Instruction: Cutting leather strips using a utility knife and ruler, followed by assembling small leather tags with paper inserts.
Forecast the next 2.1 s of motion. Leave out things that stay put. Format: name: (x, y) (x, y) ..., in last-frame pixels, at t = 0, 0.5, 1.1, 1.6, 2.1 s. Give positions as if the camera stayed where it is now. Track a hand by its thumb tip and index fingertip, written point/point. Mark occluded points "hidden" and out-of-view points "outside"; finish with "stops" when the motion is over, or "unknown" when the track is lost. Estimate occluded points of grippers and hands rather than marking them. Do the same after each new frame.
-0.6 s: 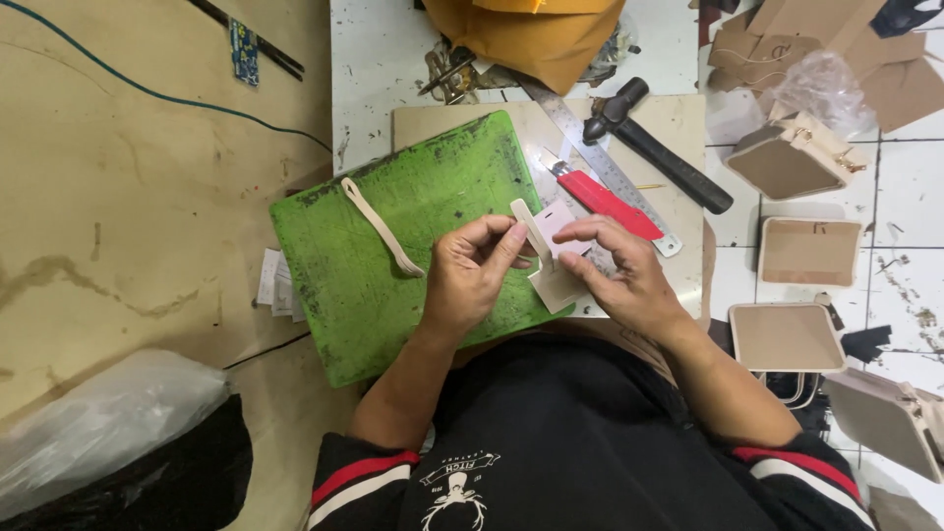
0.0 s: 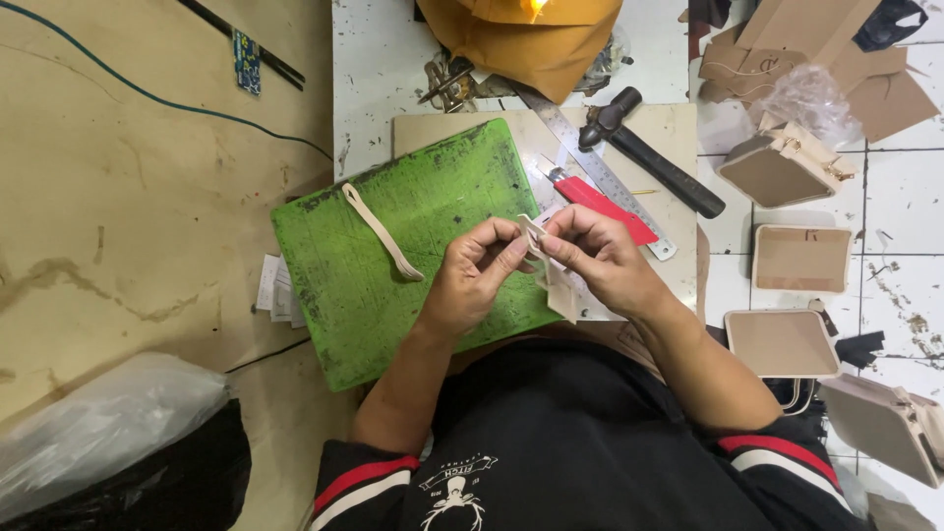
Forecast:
beige leather tag piece: (546, 263) (540, 244) (542, 233) (584, 244) (612, 252)
left hand: (529, 237)/(536, 244) (519, 231)/(524, 232) (511, 208)/(519, 212) (553, 256)/(557, 260) (587, 280)/(593, 287)
right hand: (539, 242)/(538, 244) (544, 247)/(535, 225) (555, 256)/(548, 243) (621, 229)/(611, 230) (638, 214)/(636, 227)

